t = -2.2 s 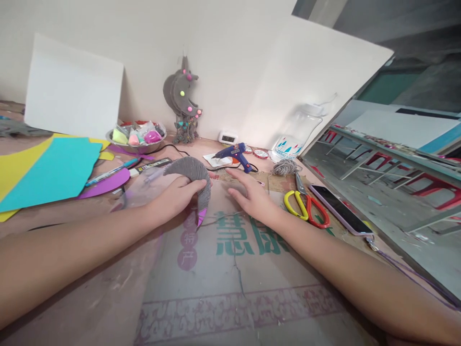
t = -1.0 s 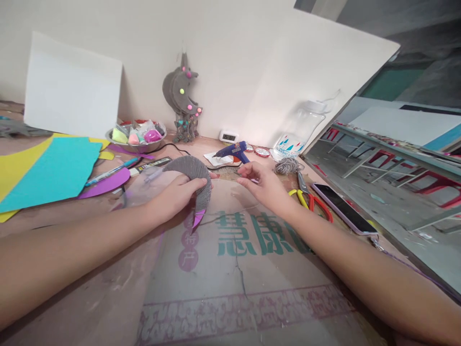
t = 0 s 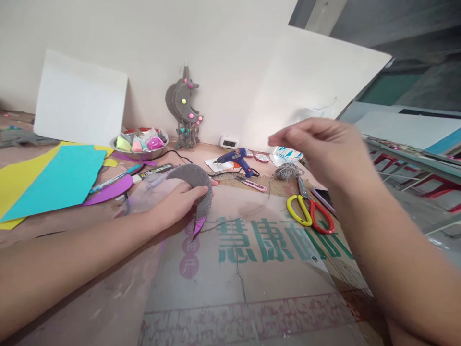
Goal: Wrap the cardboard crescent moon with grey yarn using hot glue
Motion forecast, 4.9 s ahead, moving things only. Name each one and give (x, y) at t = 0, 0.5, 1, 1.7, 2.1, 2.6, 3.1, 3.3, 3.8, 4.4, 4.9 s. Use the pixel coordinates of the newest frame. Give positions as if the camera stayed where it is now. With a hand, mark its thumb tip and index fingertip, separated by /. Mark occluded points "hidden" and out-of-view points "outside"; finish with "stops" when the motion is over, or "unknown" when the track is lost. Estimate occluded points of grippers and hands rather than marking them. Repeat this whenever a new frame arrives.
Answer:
grey yarn strand: (212, 229) (240, 214) (262, 202) (214, 230) (213, 231) (261, 204) (267, 201) (268, 201) (268, 200) (267, 201) (267, 203)

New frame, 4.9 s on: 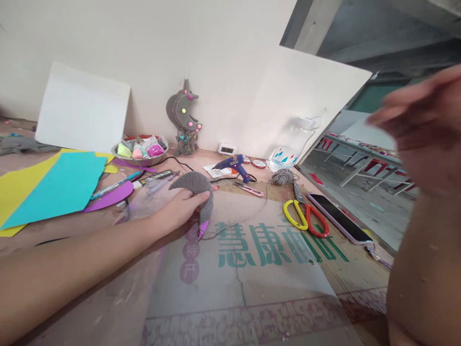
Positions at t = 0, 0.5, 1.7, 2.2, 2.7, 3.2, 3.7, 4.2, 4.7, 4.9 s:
blue hot glue gun: (233, 162) (233, 162) (233, 162) (233, 162) (233, 162) (233, 162) (233, 163) (260, 158) (245, 215) (254, 213)
grey yarn strand: (262, 208) (261, 210) hidden (211, 233) (236, 276) stops
left hand: (215, 195)/(207, 208) (215, 195)/(205, 209) (215, 199)/(217, 206) (215, 198)/(216, 207) (217, 199)/(218, 204) (216, 193)/(209, 209) (213, 193)/(204, 206) (214, 191)/(208, 203) (209, 183)/(203, 203) (210, 184)/(204, 201)

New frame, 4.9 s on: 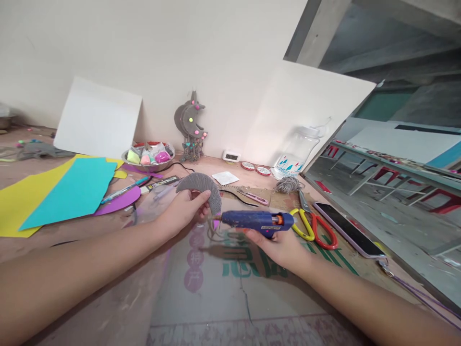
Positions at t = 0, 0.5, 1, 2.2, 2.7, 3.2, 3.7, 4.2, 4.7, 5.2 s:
blue hot glue gun: (258, 221) (253, 216) (246, 218) (245, 220) (245, 220) (246, 219) (247, 218) (248, 216) (249, 213) (251, 212)
left hand: (214, 191)/(209, 208) (207, 187)/(203, 199) (206, 188)/(204, 202) (206, 190)/(204, 204) (207, 190)/(205, 202) (206, 190)/(204, 202) (206, 190)/(205, 201) (207, 189)/(205, 198) stops
right hand: (248, 228)/(242, 226) (242, 223)/(244, 226) (238, 227)/(247, 229) (236, 230)/(246, 232) (237, 230)/(248, 230) (238, 227)/(246, 227) (238, 226)/(244, 222) (239, 223)/(242, 219) (240, 221)/(243, 218) (243, 218)/(244, 216)

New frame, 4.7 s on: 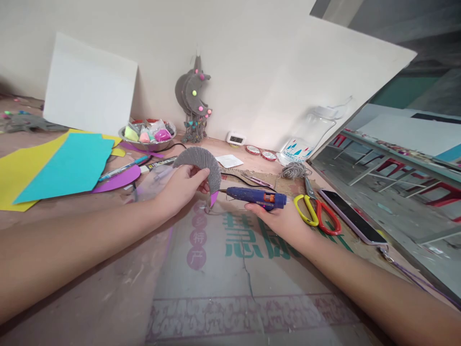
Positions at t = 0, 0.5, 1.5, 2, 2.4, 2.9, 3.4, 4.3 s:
blue hot glue gun: (257, 196) (260, 195) (296, 160) (247, 151) (251, 149) stops
grey yarn strand: (246, 269) (246, 269) (246, 269) (246, 269) (246, 269) (222, 216) (222, 209) hidden
right hand: (245, 205)/(249, 201) (250, 201)/(250, 200) (281, 167)/(270, 179) (245, 154)/(248, 157) (252, 170)/(252, 173) (232, 214)/(229, 218) (246, 188)/(243, 187) unknown

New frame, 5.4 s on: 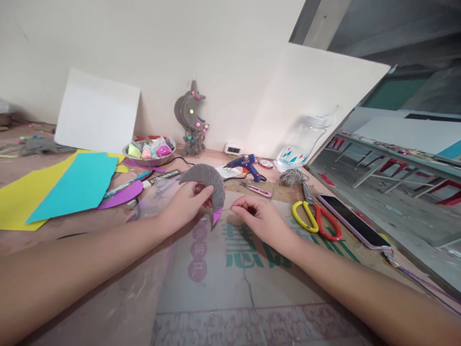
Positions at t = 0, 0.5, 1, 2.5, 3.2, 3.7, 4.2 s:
yarn-wrapped cardboard crescent moon: (212, 177) (214, 177) (216, 179) (217, 179) (216, 180) (221, 184) (216, 180)
grey yarn strand: (227, 209) (228, 209) (230, 209) (228, 209) (230, 197) (233, 209) (230, 206)
left hand: (216, 186)/(212, 199) (217, 189)/(214, 204) (219, 191)/(217, 205) (221, 190)/(218, 203) (220, 189)/(216, 203) (224, 196)/(219, 210) (225, 198)/(207, 212)
right hand: (234, 207)/(233, 214) (233, 207)/(233, 214) (234, 207)/(232, 213) (231, 210)/(230, 216) (240, 197)/(232, 200) (231, 207)/(230, 211) (232, 208)/(230, 207)

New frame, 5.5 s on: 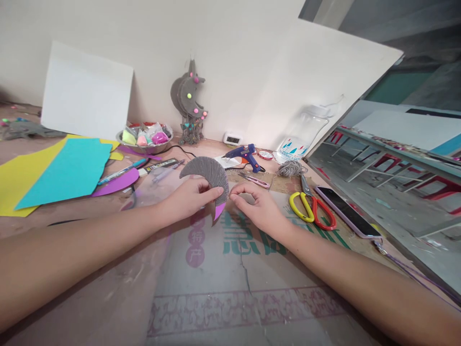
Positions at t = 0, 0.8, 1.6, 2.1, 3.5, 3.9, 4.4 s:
left hand: (225, 188)/(205, 205) (226, 191)/(206, 204) (226, 189)/(207, 205) (227, 193)/(206, 205) stops

